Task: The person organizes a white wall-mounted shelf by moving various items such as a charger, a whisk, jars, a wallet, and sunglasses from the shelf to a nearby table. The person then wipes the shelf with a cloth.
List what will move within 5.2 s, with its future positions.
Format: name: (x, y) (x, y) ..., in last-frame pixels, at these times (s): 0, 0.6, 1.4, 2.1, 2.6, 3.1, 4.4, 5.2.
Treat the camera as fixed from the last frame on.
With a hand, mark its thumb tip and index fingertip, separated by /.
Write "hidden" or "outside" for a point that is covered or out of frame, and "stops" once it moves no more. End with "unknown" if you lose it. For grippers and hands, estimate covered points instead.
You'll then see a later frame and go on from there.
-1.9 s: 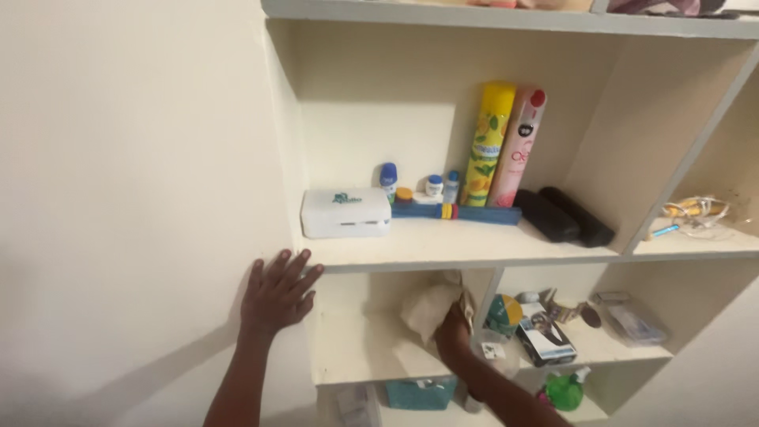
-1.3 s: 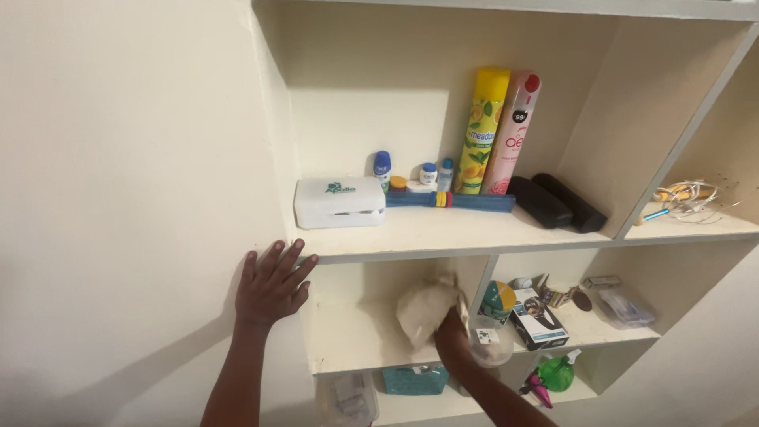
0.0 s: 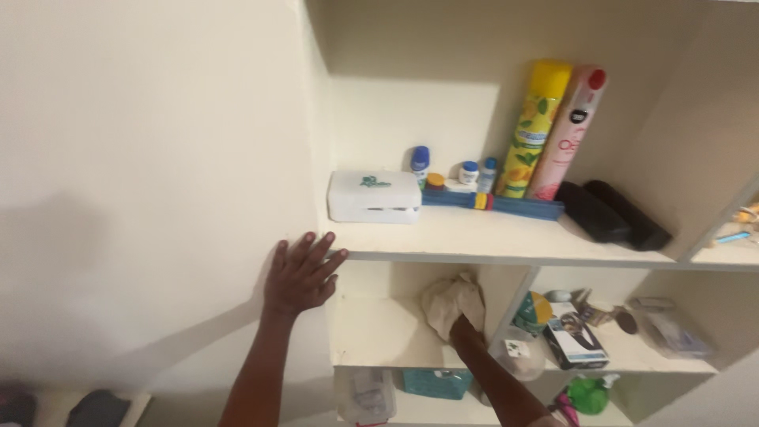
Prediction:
cream cleaning cloth: (451, 304) (446, 305) (450, 321) (412, 320) (411, 318) (356, 325) (366, 325) (354, 396)
right hand: (455, 315)/(449, 306) (440, 317)/(432, 302) (432, 323)/(438, 286) (411, 328)/(439, 289) (403, 338)/(417, 305) (350, 338)/(349, 302) (344, 324)/(339, 299) (361, 386)/(341, 388)

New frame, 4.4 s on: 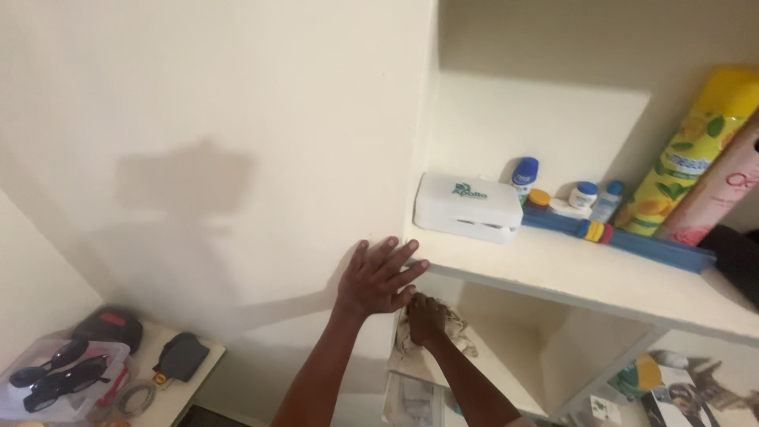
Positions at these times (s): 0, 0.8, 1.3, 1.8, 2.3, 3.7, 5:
cream cleaning cloth: (436, 329) (413, 400) (492, 334) (415, 355) (456, 338) (502, 330) (482, 334)
right hand: (414, 322)/(413, 296) (423, 393)/(402, 387) (489, 354)/(514, 328) (407, 381)/(419, 353) (468, 357)/(479, 328) (497, 354)/(516, 334) (486, 347)/(500, 321)

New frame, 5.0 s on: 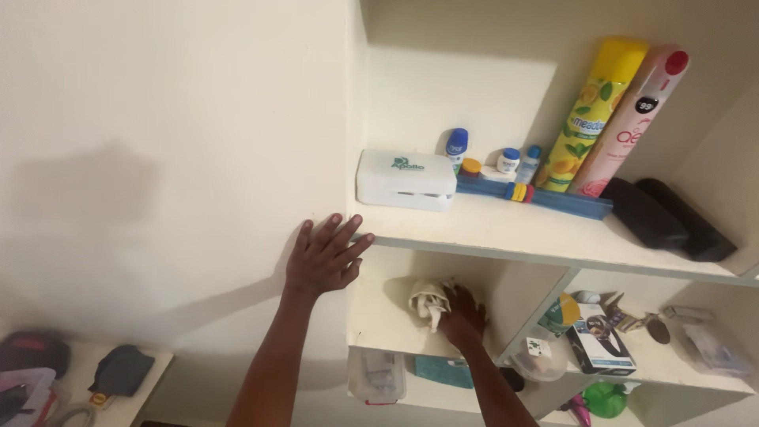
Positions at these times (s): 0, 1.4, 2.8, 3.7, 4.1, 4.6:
cream cleaning cloth: (432, 301) (445, 313) outside outside (241, 420) (423, 378)
small maroon box: hidden hidden outside outside outside (326, 364)
left hand: (355, 252)/(370, 232) (353, 252)/(370, 233) outside outside outside (283, 364)/(324, 347)
right hand: (436, 313)/(447, 287) (447, 319)/(458, 304) outside outside outside/(235, 407) (405, 401)/(413, 355)

